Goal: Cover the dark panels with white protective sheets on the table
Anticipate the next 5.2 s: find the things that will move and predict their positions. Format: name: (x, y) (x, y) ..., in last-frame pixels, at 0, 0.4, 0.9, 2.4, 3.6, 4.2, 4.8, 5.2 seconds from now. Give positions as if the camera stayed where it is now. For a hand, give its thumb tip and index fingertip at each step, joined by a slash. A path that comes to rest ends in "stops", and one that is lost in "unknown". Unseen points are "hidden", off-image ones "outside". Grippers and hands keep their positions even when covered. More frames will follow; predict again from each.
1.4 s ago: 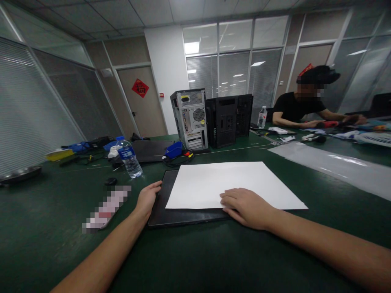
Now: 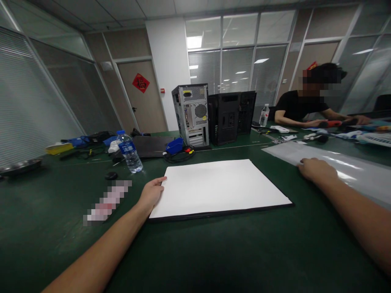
glossy clear film: (331, 168) (336, 171) (331, 173) (216, 188) (212, 188) (212, 188) hidden hidden
frosted translucent film: hidden hidden hidden (340, 169) (340, 169) (327, 172) (229, 185) (220, 187)
right hand: (296, 165)/(301, 163) (287, 164)/(298, 160) (287, 160)/(291, 163) (235, 200)/(227, 198) (295, 164)/(303, 163) (283, 163)/(281, 160) (230, 200)/(220, 192) (244, 178)/(238, 173)

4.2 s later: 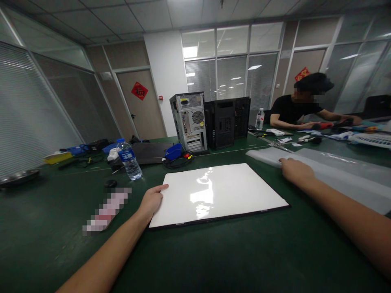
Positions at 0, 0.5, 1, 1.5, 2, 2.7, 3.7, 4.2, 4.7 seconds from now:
frosted translucent film: (318, 173) (223, 189) (215, 191) (207, 194) (207, 194) (207, 194) hidden hidden hidden
glossy clear film: (348, 167) (348, 167) (348, 167) (345, 173) (331, 176) (269, 186) (215, 193) stops
right hand: (278, 166)/(276, 162) (228, 204)/(218, 197) (241, 181)/(236, 177) (288, 167)/(301, 168) (275, 169)/(278, 165) (233, 185)/(230, 173) (234, 193)/(233, 183) (232, 191)/(231, 182) (226, 208)/(218, 198)

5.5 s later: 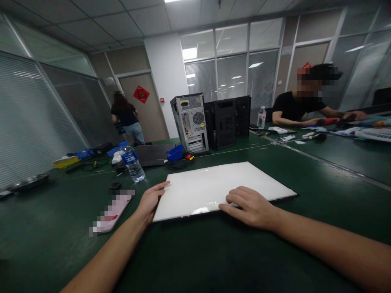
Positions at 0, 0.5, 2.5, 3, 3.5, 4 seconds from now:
dark flat display panel: hidden hidden hidden (221, 202) (205, 199) (208, 195)
opaque white sheet: (215, 189) (215, 188) hidden (327, 165) stops
glossy clear film: (215, 189) (215, 188) hidden (341, 167) (341, 167) (330, 169)
left hand: (168, 192)/(169, 182) (167, 193)/(169, 183) (175, 193)/(176, 189) (163, 181)/(171, 183) (159, 191)/(159, 183) (164, 192)/(167, 181)

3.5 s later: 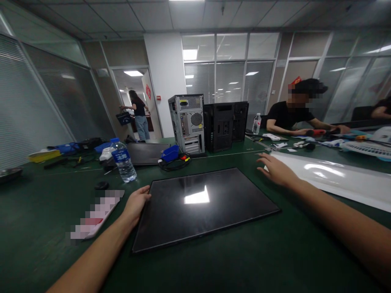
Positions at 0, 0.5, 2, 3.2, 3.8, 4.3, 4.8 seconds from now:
frosted translucent film: hidden hidden (330, 177) (310, 171) (218, 189) (205, 194) (207, 191)
glossy clear film: (333, 177) (324, 178) (205, 199) (204, 199) hidden hidden hidden
left hand: (152, 194)/(152, 184) (157, 195)/(161, 183) (159, 196)/(163, 185) (154, 198)/(162, 184) (154, 196)/(162, 184) (162, 190)/(164, 184) (154, 197)/(163, 183)
right hand: (258, 171)/(256, 164) (274, 172)/(274, 168) (234, 205)/(226, 189) (265, 168)/(267, 171) (248, 179)/(246, 175) (240, 191)/(235, 186) (241, 197)/(232, 187)

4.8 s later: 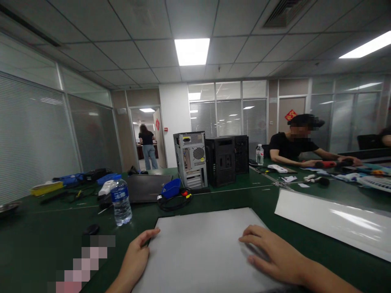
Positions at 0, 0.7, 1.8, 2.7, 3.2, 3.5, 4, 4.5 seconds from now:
glossy clear film: (336, 223) (336, 223) (336, 223) (336, 223) (336, 223) (353, 229) (317, 242) (260, 243)
frosted translucent film: (208, 252) (208, 268) stops
right hand: (252, 260)/(240, 242) (257, 241)/(252, 228) unknown

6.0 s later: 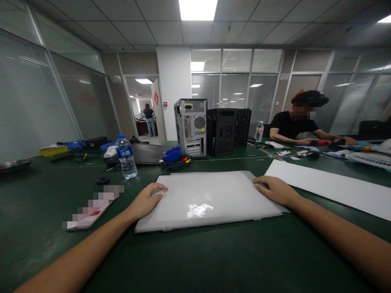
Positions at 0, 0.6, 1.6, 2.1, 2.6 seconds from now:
opaque white sheet: (333, 186) (333, 186) (333, 186) (327, 188) (259, 184)
glossy clear film: (214, 199) (205, 199) stops
right hand: (256, 186)/(253, 183) (256, 192)/(248, 181) (271, 181)/(279, 181) (271, 178)/(272, 180) (271, 180)/(277, 177)

